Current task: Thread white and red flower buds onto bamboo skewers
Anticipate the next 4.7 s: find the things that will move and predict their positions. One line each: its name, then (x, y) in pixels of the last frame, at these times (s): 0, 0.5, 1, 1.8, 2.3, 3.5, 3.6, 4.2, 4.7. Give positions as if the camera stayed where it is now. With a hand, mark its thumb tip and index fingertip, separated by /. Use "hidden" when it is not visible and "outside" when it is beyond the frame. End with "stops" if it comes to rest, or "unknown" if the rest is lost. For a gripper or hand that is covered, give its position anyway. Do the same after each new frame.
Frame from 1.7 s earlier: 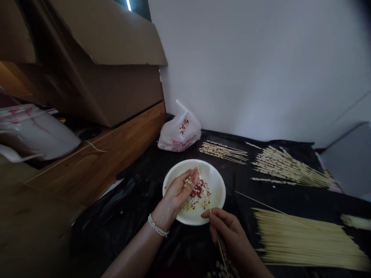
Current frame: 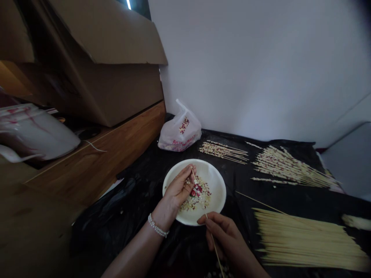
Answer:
bamboo skewer with flower buds: (207, 217) (209, 215) (207, 217) (209, 215) (213, 211) (211, 213) (211, 213) (209, 215) (207, 217)
left hand: (195, 184)/(194, 168) (191, 168)/(191, 164) (195, 185)/(194, 166) (199, 189)/(200, 171) (198, 172)/(202, 174) (192, 170)/(195, 168) (193, 173)/(195, 168) (190, 167)/(192, 166) (196, 183)/(195, 166)
right hand: (205, 216)/(198, 225) (206, 213)/(199, 223) (203, 216)/(198, 225) (205, 213)/(199, 222) (209, 210)/(202, 217) (208, 211)/(203, 219) (208, 211)/(203, 221) (206, 213)/(199, 221) (203, 215)/(199, 226)

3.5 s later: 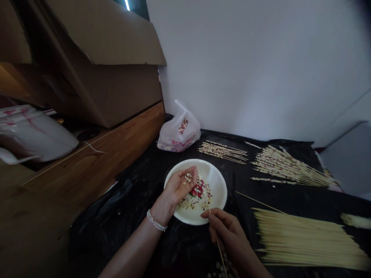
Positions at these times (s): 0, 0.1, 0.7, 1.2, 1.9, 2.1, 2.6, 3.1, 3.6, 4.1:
left hand: (191, 171)/(194, 169) (193, 174)/(195, 168) (190, 167)/(191, 166) (195, 183)/(194, 166) (196, 184)/(195, 166) (197, 183)/(195, 166) (197, 182)/(196, 167) (196, 187)/(194, 167) stops
right hand: (208, 211)/(203, 220) (208, 212)/(202, 221) (205, 213)/(199, 222) (203, 216)/(198, 227) stops

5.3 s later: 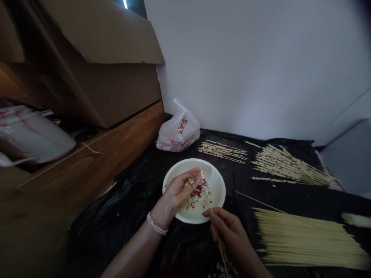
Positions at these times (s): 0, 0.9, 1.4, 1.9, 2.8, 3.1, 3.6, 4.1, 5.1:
bamboo skewer with flower buds: (212, 212) (208, 216) (206, 217) (207, 217) (208, 215) (206, 217) (207, 217) (207, 216) (211, 213)
left hand: (196, 176)/(197, 167) (192, 172)/(193, 166) (196, 184)/(194, 167) (195, 179)/(194, 168) (191, 166)/(192, 164) (197, 185)/(194, 167) (196, 185)/(195, 169) (196, 186)/(197, 169) (192, 182)/(189, 169)
right hand: (209, 210)/(204, 219) (204, 215)/(198, 224) (203, 216)/(199, 227) (203, 216)/(198, 225) (205, 213)/(198, 223) (203, 216)/(198, 227) (203, 217)/(198, 228) (203, 215)/(198, 225) (207, 211)/(201, 219)

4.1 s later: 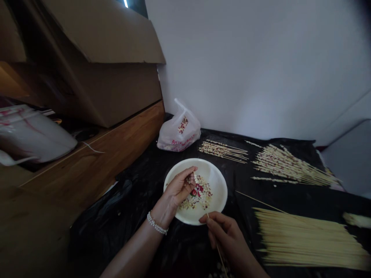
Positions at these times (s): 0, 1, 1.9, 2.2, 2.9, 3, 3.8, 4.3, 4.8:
left hand: (197, 186)/(197, 169) (193, 181)/(190, 168) (196, 177)/(195, 168) (194, 171)/(195, 168) (193, 172)/(194, 168) (193, 170)/(194, 167) (193, 169)/(194, 167) (194, 170)/(193, 167) (195, 176)/(194, 167)

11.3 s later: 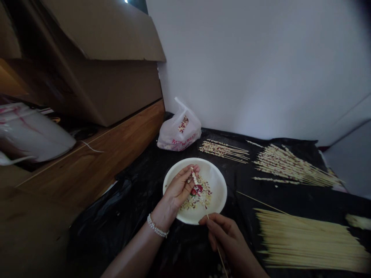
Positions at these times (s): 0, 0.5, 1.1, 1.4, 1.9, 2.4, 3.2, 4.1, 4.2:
bamboo skewer with flower buds: (208, 218) (208, 217) (209, 218) (208, 217) (209, 217) (211, 214) (225, 205) (225, 149) hidden
left hand: (194, 171)/(193, 165) (194, 171)/(192, 166) (195, 172)/(194, 166) (191, 168)/(192, 163) (193, 168)/(193, 166) (193, 170)/(193, 166) (198, 182)/(196, 163) (197, 178)/(198, 170) (196, 178)/(197, 169)
right hand: (205, 216)/(201, 229) (206, 217)/(200, 228) (207, 216)/(201, 227) (207, 216)/(200, 227) (207, 216)/(201, 227) (209, 213)/(202, 221) (223, 206)/(215, 205) (227, 158)/(227, 153) unknown

